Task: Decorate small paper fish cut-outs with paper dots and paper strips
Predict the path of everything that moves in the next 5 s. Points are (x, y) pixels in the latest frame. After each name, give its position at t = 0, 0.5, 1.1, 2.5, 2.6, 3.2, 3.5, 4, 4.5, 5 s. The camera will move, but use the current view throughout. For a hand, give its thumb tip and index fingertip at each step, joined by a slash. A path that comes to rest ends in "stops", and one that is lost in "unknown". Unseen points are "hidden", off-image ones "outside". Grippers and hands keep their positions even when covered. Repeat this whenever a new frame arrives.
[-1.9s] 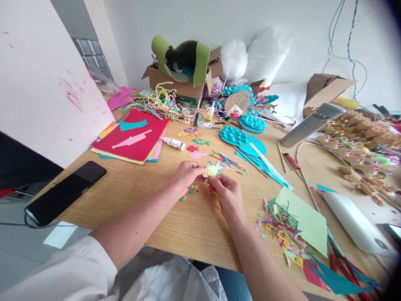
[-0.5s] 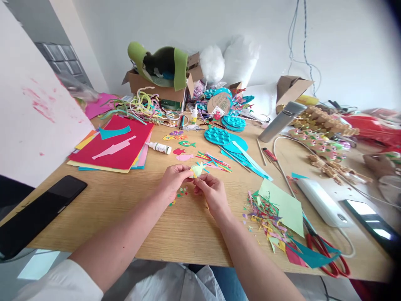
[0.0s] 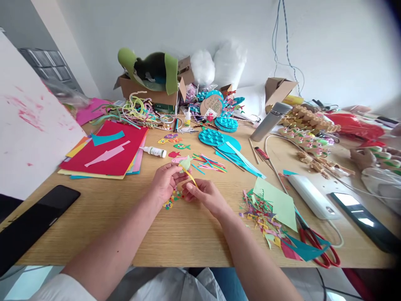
light green paper fish: (185, 164) (183, 161) (194, 173) (184, 161) (184, 161) (182, 162) stops
yellow paper strip: (190, 176) (196, 177) (202, 201) (185, 174) (185, 175) (184, 175) stops
left hand: (184, 169)/(183, 167) (179, 167)/(180, 163) (189, 176)/(187, 175) (182, 165)/(183, 164) (181, 165)/(182, 164) (180, 164)/(182, 162) stops
right hand: (187, 185)/(183, 192) (228, 156)/(212, 164) (218, 161)/(214, 162) (186, 172)/(189, 176) (186, 172)/(189, 176) (185, 174)/(188, 177) stops

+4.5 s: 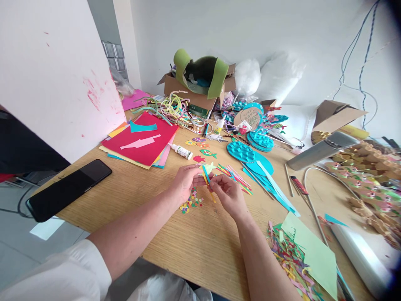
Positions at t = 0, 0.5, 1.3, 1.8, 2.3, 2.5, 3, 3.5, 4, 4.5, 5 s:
yellow paper strip: (207, 182) (207, 183) (208, 182) (208, 183) (208, 183) (209, 183) (209, 183) (210, 185) (212, 189) (213, 192) (215, 192)

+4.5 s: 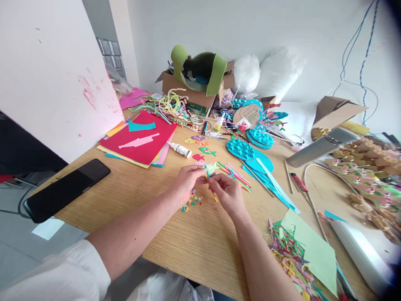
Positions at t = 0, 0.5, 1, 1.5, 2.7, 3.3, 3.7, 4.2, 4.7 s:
yellow paper strip: (212, 190) (214, 191) (215, 194) (216, 198) hidden hidden hidden hidden hidden
left hand: (211, 170)/(212, 171) (211, 170)/(211, 170) (213, 172)/(213, 171) (213, 173)/(212, 171) (214, 175)/(211, 176) (214, 177)/(212, 179) (212, 175)/(212, 176) stops

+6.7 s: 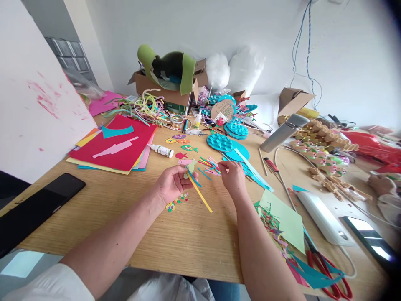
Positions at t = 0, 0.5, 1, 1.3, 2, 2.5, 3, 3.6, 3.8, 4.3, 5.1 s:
light green paper fish: (190, 167) (193, 169) (193, 170) (192, 170) (188, 166) (189, 167) (190, 166) (192, 168) (183, 160) stops
yellow paper strip: (200, 193) (202, 195) (205, 191) (205, 190) (203, 183) (202, 186) (203, 188) (197, 184) (194, 176) (195, 177) (196, 179)
blue paper strip: (194, 179) (196, 182) (197, 183) (197, 184) (193, 178) (194, 180) (195, 180) (197, 181) (187, 173) stops
left hand: (186, 171)/(189, 168) (188, 173)/(193, 169) (188, 173)/(194, 170) (189, 173)/(193, 168) (185, 167)/(187, 163) (186, 169)/(187, 165) (188, 169)/(190, 165) (188, 170)/(190, 166) (180, 164)/(181, 161) stops
right hand: (219, 166)/(215, 167) (200, 169)/(198, 169) (204, 164)/(203, 167) (213, 162)/(213, 164) (214, 163)/(214, 166) (214, 163)/(214, 164) (211, 163)/(211, 163) (214, 159)/(209, 162) (203, 168)/(201, 167) (196, 176)/(195, 180) (199, 178)/(198, 182)

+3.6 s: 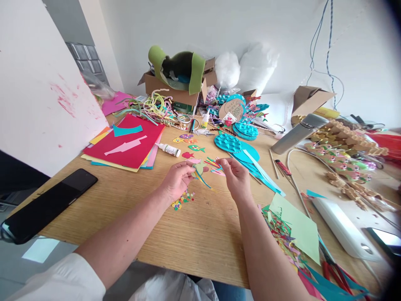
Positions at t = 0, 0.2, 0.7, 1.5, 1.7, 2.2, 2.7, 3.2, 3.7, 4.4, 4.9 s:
light green paper fish: (199, 168) (190, 160) (187, 159) (188, 160) (188, 160) (188, 160) (189, 161) (191, 163) (192, 163) (197, 168) (196, 165)
yellow paper strip: (204, 184) (201, 176) (202, 177) (203, 179) (203, 178) (202, 178) (206, 178) (208, 186) (207, 188) (199, 182) (200, 175)
blue paper strip: (204, 181) (194, 172) (192, 172) (193, 173) (193, 173) (193, 173) (194, 173) (196, 177) (197, 177) (200, 180) (200, 172)
left hand: (195, 170)/(197, 166) (187, 163)/(189, 160) (185, 162)/(187, 159) (185, 162)/(186, 160) (184, 162)/(187, 159) (184, 162)/(186, 160) (186, 163)/(187, 160) (189, 165)/(190, 162) (189, 165)/(189, 162) (195, 170)/(196, 166) (195, 166)/(194, 164)
right hand: (222, 160)/(217, 162) (210, 168)/(208, 168) (203, 176)/(201, 180) (206, 178)/(205, 182) (205, 178)/(203, 182) (201, 179)/(200, 182) (211, 174)/(209, 176) (215, 170)/(210, 173) (213, 169)/(209, 173) (206, 169)/(207, 175) (207, 167)/(207, 170)

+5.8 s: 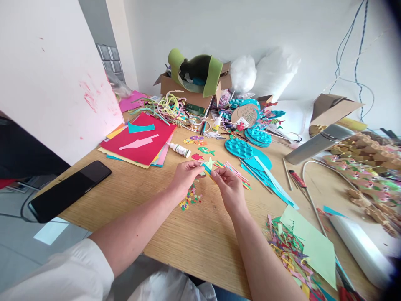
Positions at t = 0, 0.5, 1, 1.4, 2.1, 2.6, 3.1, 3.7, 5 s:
yellow paper strip: (207, 174) (210, 176) (213, 177) (213, 175) (212, 177) (212, 178) (213, 178) (213, 181) (221, 191)
blue paper strip: (206, 170) (209, 173) (210, 171) (209, 170) (209, 172) (209, 173) (210, 173) (210, 176) (215, 187)
teal paper strip: (207, 168) (214, 175) (219, 178) (219, 177) (221, 180) (222, 179) (222, 179) (222, 180) (224, 182)
red paper strip: hidden hidden hidden hidden (238, 178) (238, 173) (245, 169) (249, 164) (230, 171)
left hand: (208, 168)/(207, 168) (206, 168)/(205, 166) (202, 167)/(206, 164) (199, 165)/(203, 162) (202, 168)/(207, 165) (202, 169)/(207, 166) (202, 170)/(205, 166) (202, 170)/(208, 166) (207, 172)/(211, 168)
right hand: (211, 171)/(212, 176) (226, 172)/(226, 177) (244, 166)/(240, 169) (259, 167)/(255, 166) (245, 185)/(244, 186) (248, 181)/(243, 181) (255, 176)/(249, 177) (258, 170)/(252, 170) (229, 174)/(230, 174)

